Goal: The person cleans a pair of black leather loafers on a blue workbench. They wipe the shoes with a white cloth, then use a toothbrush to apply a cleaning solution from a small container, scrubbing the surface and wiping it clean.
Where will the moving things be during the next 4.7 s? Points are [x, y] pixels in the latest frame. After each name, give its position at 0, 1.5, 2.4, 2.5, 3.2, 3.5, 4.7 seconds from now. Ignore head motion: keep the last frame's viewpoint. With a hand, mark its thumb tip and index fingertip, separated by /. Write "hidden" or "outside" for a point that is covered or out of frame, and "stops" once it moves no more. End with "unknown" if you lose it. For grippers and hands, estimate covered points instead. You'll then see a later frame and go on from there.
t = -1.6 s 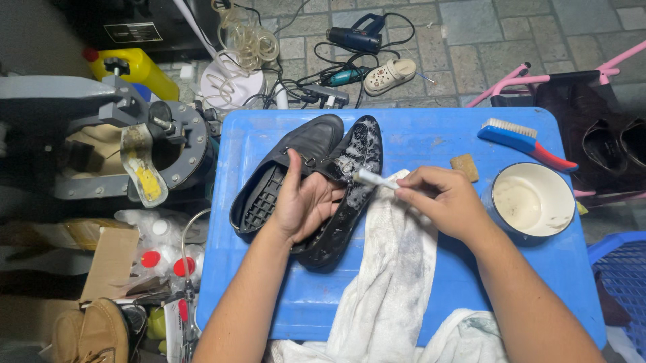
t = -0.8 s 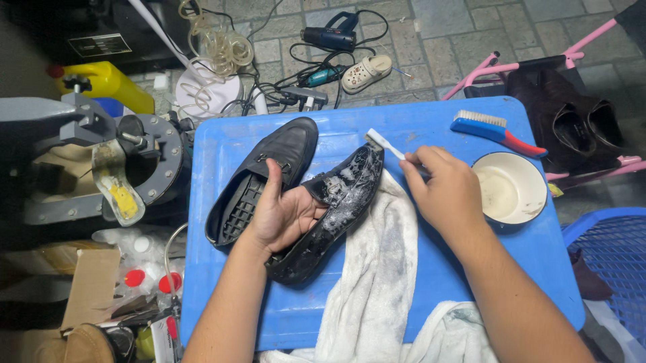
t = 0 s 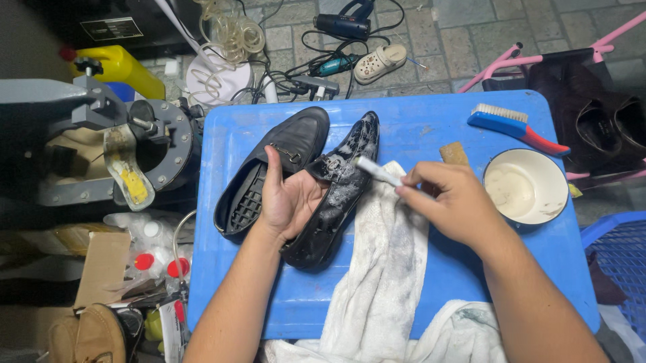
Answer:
black leather loafer: [338, 192] [339, 188] [338, 184] [338, 184] [331, 202] [335, 211] [316, 239]
white toothbrush: [400, 183] [421, 217] [314, 280] [321, 259] [476, 243] [429, 244] [429, 244]
stained white cloth: [382, 282] [382, 282] [382, 282] [382, 282] [382, 282] [382, 282] [366, 273]
left hand: [262, 146]/[348, 157] [278, 145]/[351, 149] [282, 143]/[351, 150] [282, 145]/[351, 150] [313, 162]/[334, 200] [327, 175]/[340, 217] [301, 207]/[328, 210]
right hand: [401, 190]/[410, 188] [433, 216]/[440, 205] [345, 277]/[345, 263] [346, 274]/[347, 260] [480, 252]/[481, 245] [425, 253]/[433, 220] [381, 149]/[385, 141]

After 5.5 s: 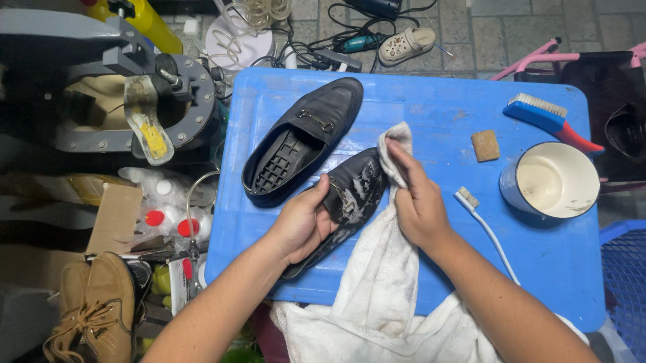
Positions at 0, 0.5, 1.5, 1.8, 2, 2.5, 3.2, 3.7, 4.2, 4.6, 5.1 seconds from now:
black leather loafer: [343, 210] [334, 209] [336, 188] [338, 204] [339, 203] [360, 189] [375, 170] [373, 165] [366, 175] [364, 175] [362, 165]
stained white cloth: [382, 277] [369, 297] [356, 317] [372, 293] [372, 283] [371, 303] [369, 313] [381, 297] [382, 288] [381, 286] [377, 304]
left hand: [324, 173]/[356, 181] [313, 171]/[350, 177] [300, 168]/[342, 171] [305, 167]/[347, 170] [312, 164]/[354, 169] [275, 150]/[377, 148] [304, 127]/[387, 134] [309, 133]/[383, 137] [350, 148]/[373, 158] [365, 156]/[371, 181] [345, 212]/[355, 203]
right hand: [400, 190]/[394, 145] [366, 235]/[347, 172] [355, 269]/[328, 211] [366, 223]/[377, 154] [373, 205]/[384, 137] [383, 234]/[379, 177] [371, 260]/[338, 218] [387, 237]/[358, 203] [419, 205]/[409, 163] [391, 211]/[376, 172] [374, 250]/[355, 215]

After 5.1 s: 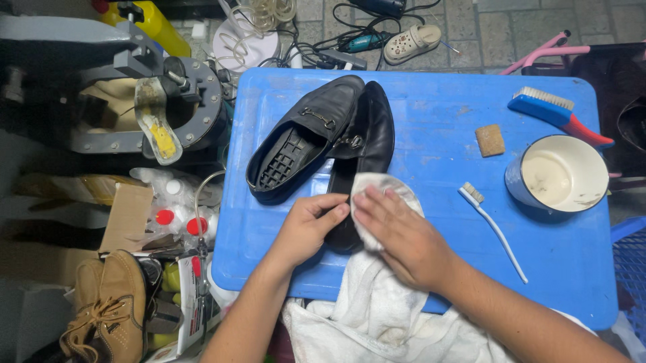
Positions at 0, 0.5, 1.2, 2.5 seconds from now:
black leather loafer: [363, 161] [375, 150] [375, 159] [383, 155]
left hand: [348, 208]/[357, 200] [358, 184]/[366, 183] [353, 193]/[361, 190] [359, 199]/[373, 200]
right hand: [376, 245]/[356, 210] [379, 258]/[352, 233] [388, 240]/[367, 209] [383, 248]/[366, 217]

